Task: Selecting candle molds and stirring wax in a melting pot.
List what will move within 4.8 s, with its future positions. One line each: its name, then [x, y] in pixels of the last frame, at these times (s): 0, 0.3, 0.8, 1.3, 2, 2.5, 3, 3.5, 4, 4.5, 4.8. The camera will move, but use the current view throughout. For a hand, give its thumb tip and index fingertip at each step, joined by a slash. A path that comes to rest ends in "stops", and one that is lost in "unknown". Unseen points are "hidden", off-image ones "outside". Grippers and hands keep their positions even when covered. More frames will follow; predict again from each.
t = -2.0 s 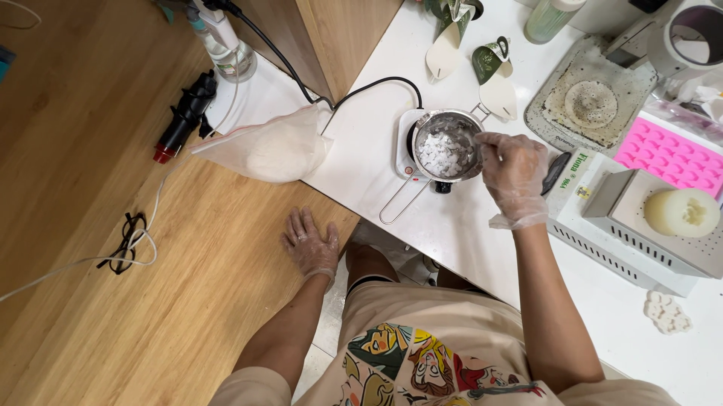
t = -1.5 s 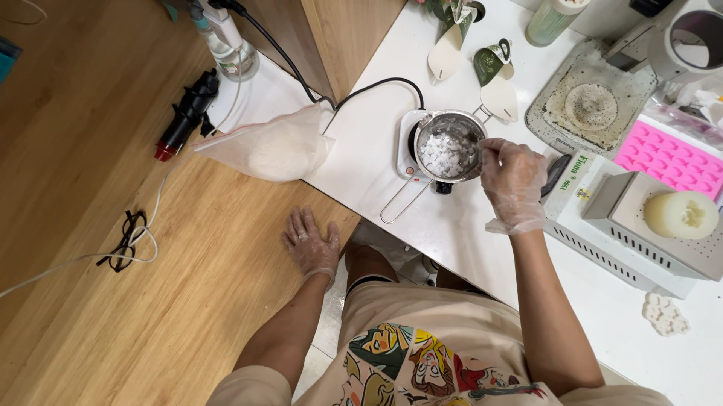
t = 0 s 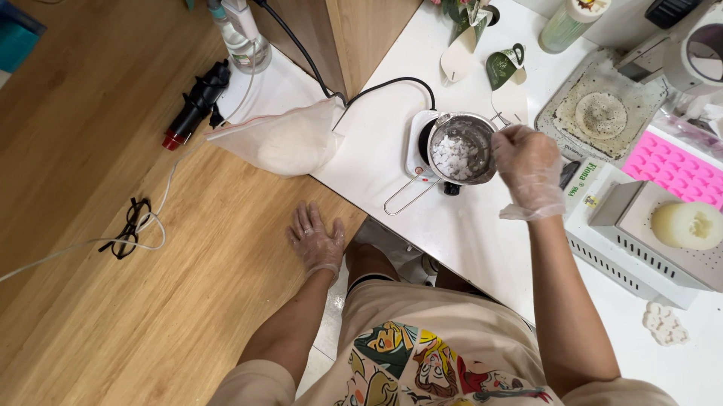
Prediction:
thin metal stirring spoon: [486, 141] [478, 146] [479, 146] [457, 156] [455, 153] [463, 142] [462, 146] [459, 151] [457, 157] [464, 154] [473, 166]
right hand: [496, 140]/[495, 143] [488, 143]/[493, 149] [486, 144]/[489, 145] [473, 157]/[469, 155] [468, 155]/[462, 154] [469, 138]/[466, 138] [468, 147]/[464, 145] [466, 154]/[462, 154] [467, 155]/[465, 153] [474, 155]/[471, 153] [479, 169]/[474, 168]

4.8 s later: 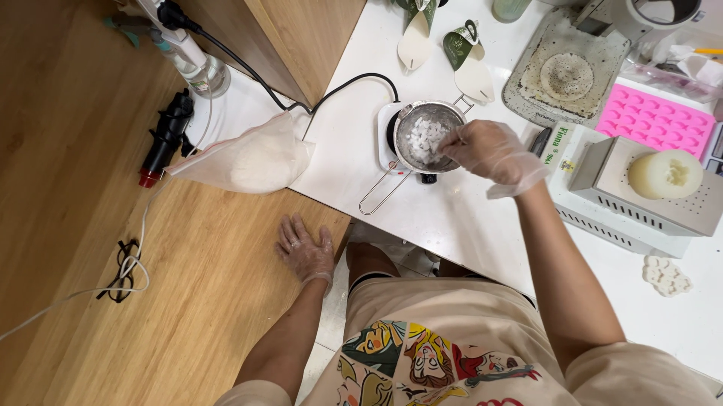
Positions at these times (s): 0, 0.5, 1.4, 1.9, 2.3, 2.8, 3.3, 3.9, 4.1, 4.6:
thin metal stirring spoon: [441, 151] [446, 135] [451, 145] [443, 146] [443, 145] [442, 142] [444, 145] [445, 138] stops
left hand: [324, 225]/[294, 213] [324, 226]/[294, 214] [325, 223]/[293, 211] [338, 265]/[310, 243] [352, 282]/[311, 247] stops
right hand: [447, 153]/[443, 153] [452, 137]/[448, 132] [459, 153]/[455, 148] [455, 151]/[450, 147] [453, 152]/[449, 149] [453, 151]/[446, 148] [455, 151]/[449, 147] [457, 145]/[450, 141] stops

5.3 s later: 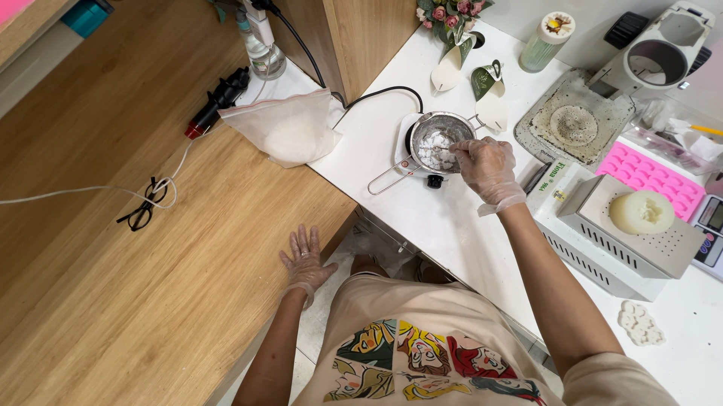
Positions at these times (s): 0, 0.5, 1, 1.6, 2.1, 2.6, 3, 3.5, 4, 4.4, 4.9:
thin metal stirring spoon: [447, 149] [448, 151] [438, 143] [450, 132] [450, 136] [445, 140] [443, 140] [447, 141] [447, 137] [460, 131] [448, 138]
right hand: [458, 156]/[451, 153] [452, 156]/[449, 155] [446, 145]/[443, 147] [455, 133]/[451, 136] [460, 136]/[454, 135] [456, 138]/[450, 139] [457, 142]/[450, 141] [462, 139]/[454, 138] [458, 138]/[453, 137] [470, 134]/[466, 131] [457, 141]/[452, 139]

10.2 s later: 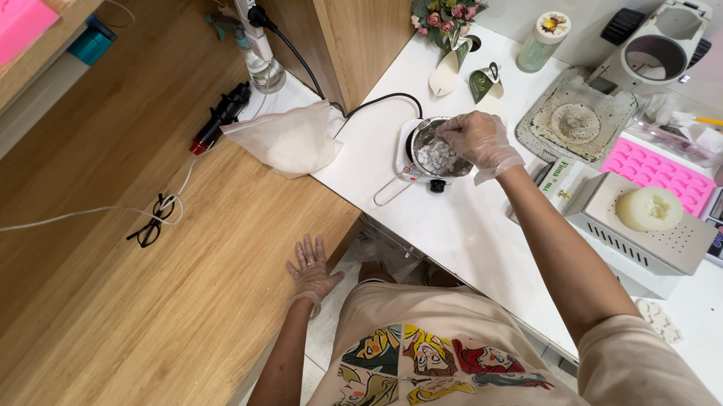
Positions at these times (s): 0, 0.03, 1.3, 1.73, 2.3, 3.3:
thin metal stirring spoon: [436, 136] [436, 137] [443, 140] [450, 144] [451, 140] [458, 140]
right hand: [445, 140]/[439, 134] [445, 139]/[439, 134] [457, 145]/[450, 138] [462, 133]/[458, 133] [469, 129]/[462, 130] [474, 129]/[466, 131]

